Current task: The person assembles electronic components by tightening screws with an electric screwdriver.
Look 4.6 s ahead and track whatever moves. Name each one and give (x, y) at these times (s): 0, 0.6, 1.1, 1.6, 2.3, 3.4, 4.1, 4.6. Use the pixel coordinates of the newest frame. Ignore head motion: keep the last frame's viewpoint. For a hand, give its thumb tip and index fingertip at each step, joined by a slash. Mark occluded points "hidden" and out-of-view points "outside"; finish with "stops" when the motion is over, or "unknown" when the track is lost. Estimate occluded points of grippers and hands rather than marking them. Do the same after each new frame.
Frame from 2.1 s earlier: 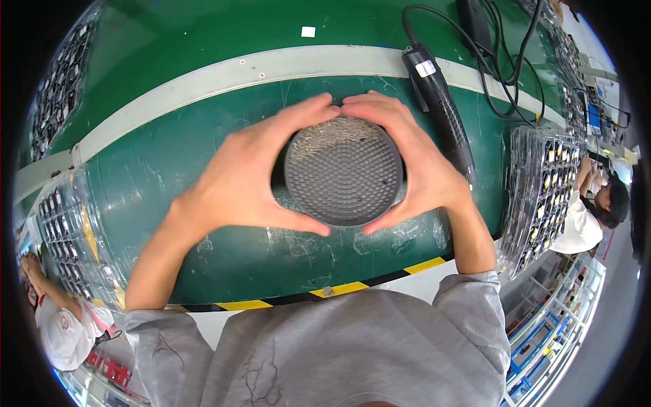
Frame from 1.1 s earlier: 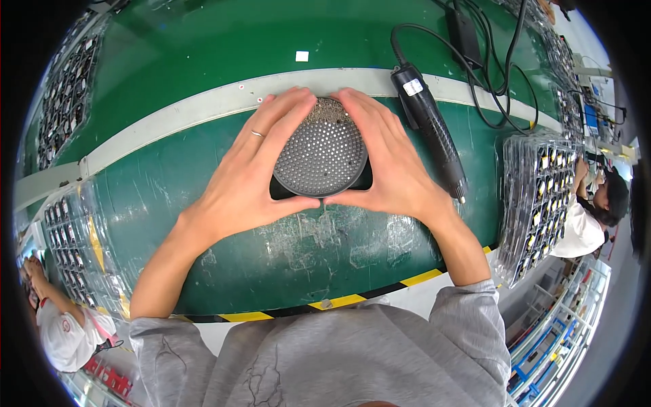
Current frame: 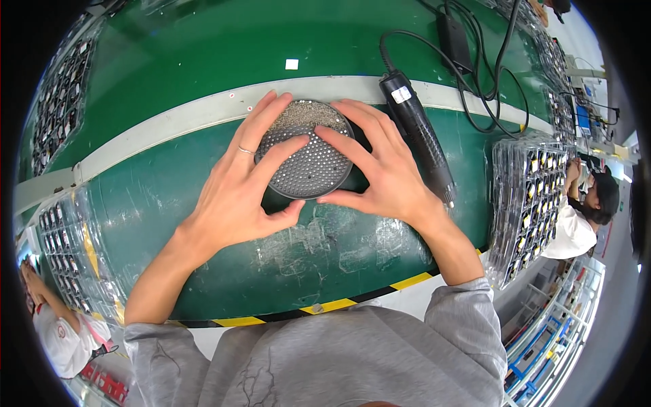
clear plastic tray of components: (534, 209) (534, 209) (534, 209) (534, 209) (508, 180) (517, 201) (530, 205) (530, 212)
left hand: (291, 196)/(309, 140) (290, 197)/(301, 124) (298, 196)/(279, 104) (286, 178)/(268, 100) (448, 237)/(449, 232) (512, 237)/(506, 220) (515, 238)/(507, 232) (508, 238)/(503, 204)
right hand: (326, 200)/(320, 131) (329, 195)/(328, 129) (329, 193)/(328, 129) (316, 188)/(322, 150) (554, 199)/(557, 204) (556, 196)/(553, 198) stops

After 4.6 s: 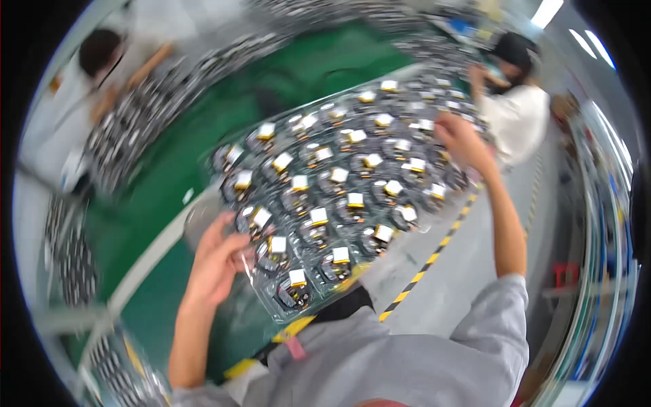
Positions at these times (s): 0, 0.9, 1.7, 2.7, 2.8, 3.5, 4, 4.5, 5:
round gray perforated screw dish: (206, 226) (206, 226) (206, 226) (414, 225) (413, 225) (422, 232) stops
clear plastic tray of components: (336, 183) (313, 168) (329, 162) stops
black corded electric screwdriver: (223, 207) (223, 207) (223, 207) (223, 207) (223, 207) (450, 144) (459, 159) stops
left hand: (245, 236)/(242, 215) (210, 260)/(206, 253) (368, 224)/(355, 218) (368, 226)/(370, 216) (368, 226)/(369, 216) (358, 226)/(358, 220) (345, 236)/(343, 231) stops
right hand: (436, 128)/(437, 127) (386, 100)/(385, 97) (446, 219)/(455, 169) (429, 247)/(425, 201) (430, 246)/(424, 202) (444, 149)/(447, 124) (402, 171)/(410, 155) (406, 168)/(412, 160) (407, 168)/(411, 156)

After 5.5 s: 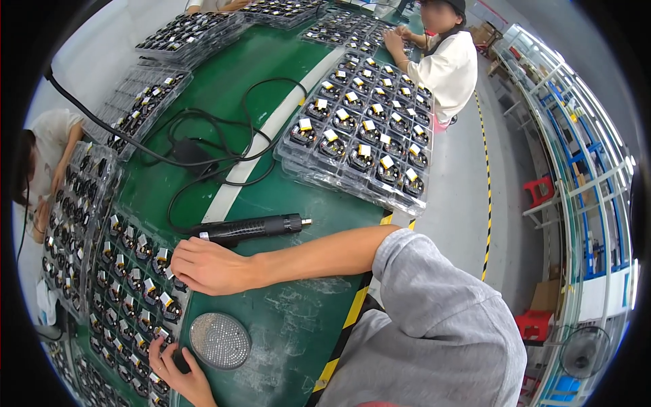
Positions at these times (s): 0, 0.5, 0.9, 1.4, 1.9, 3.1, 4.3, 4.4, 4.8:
round black component with small battery: (166, 261) (200, 322) (238, 369) (283, 372) (262, 387) (257, 381) stops
left hand: (181, 353)/(175, 348) (199, 363)/(191, 349) (232, 372)/(227, 347) (275, 370)/(265, 358) (260, 383)/(247, 377) (249, 378)/(227, 364) (249, 369)/(251, 364) stops
right hand: (185, 279)/(182, 273) (189, 309)/(190, 304) (261, 381)/(259, 376) (245, 361)/(245, 360) (254, 371)/(249, 365) (259, 371)/(253, 366) (257, 369)/(252, 362) (255, 369)/(252, 361) (260, 373)/(256, 364)

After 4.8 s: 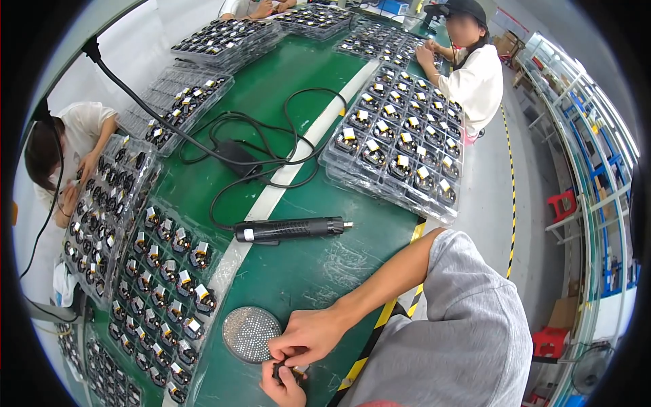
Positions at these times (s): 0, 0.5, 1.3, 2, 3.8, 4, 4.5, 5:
round black component with small battery: (287, 371) (289, 376) (287, 370) (287, 370) (288, 369) (288, 360) (302, 356) (313, 360)
left hand: (275, 363)/(279, 360) (280, 365)/(282, 362) (268, 362)/(266, 350) (270, 361)/(272, 354) (272, 365)/(265, 357) (279, 358)/(275, 354) (306, 359)/(285, 338) (319, 364)/(303, 342)
right hand: (288, 365)/(286, 356) (294, 369)/(291, 360) (290, 367)/(281, 358) (290, 366)/(286, 358) (279, 357)/(283, 351) (277, 353)/(275, 350) (248, 291)/(246, 289) (246, 239)/(246, 226)

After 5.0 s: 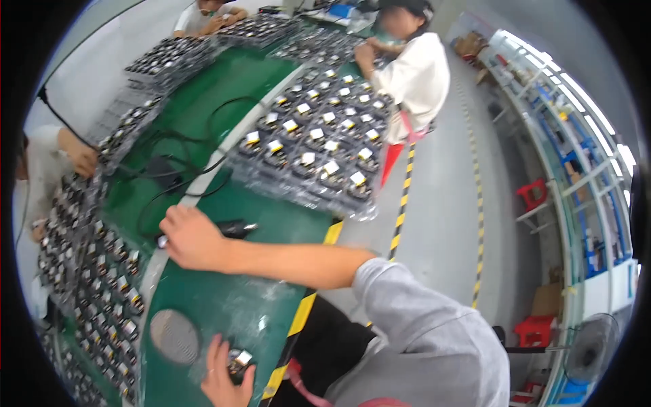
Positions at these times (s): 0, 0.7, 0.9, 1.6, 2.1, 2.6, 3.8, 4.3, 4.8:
black corded electric screwdriver: (216, 232) (214, 231) (215, 224) (204, 231) (199, 234) (194, 238) (171, 189) (394, 47) (151, 246)
round black component with small battery: (238, 365) (239, 364) (236, 359) (240, 364) (237, 358) (238, 357) (242, 356) (241, 356) (245, 351)
left hand: (248, 370)/(223, 346) (251, 372)/(237, 353) (248, 369)/(233, 349) (248, 369)/(241, 354) (249, 367)/(234, 350) (250, 366)/(235, 350) (253, 362)/(235, 348) (253, 362)/(237, 351) (258, 358)/(239, 346)
right hand: (169, 246)/(167, 234) (175, 255)/(174, 236) (173, 251)/(173, 230) (184, 253)/(187, 226) (194, 253)/(190, 222) (178, 254)/(189, 241) (156, 239)/(137, 191) unknown

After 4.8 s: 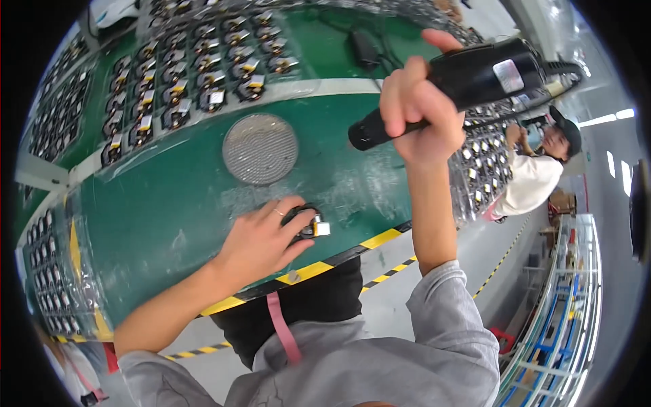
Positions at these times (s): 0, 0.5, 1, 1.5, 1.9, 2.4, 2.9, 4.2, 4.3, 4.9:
black corded electric screwdriver: (448, 92) (357, 94) (353, 78) (340, 78) (344, 85) (363, 68) (322, 71) (384, 82) (388, 84) (368, 88)
round black component with small battery: (305, 225) (294, 230) (289, 231) (291, 229) (286, 232) (287, 219) (286, 219) (302, 220) (303, 220) (312, 219)
left hand: (305, 241)/(309, 216) (294, 250)/(302, 221) (285, 250)/(294, 220) (290, 247)/(297, 217) (286, 249)/(295, 221) (281, 237)/(287, 208) (277, 232)/(289, 206) (306, 237)/(307, 212) (307, 237)/(307, 212) (313, 237)/(309, 212)
right hand: (422, 88)/(418, 21) (316, 102)/(329, 78) (321, 90)/(338, 62) (310, 95)/(330, 62) (313, 93)/(329, 67) (335, 72)/(352, 53) (303, 91)/(319, 65) (335, 83)/(358, 47) (343, 80)/(367, 45) (329, 76)/(353, 41)

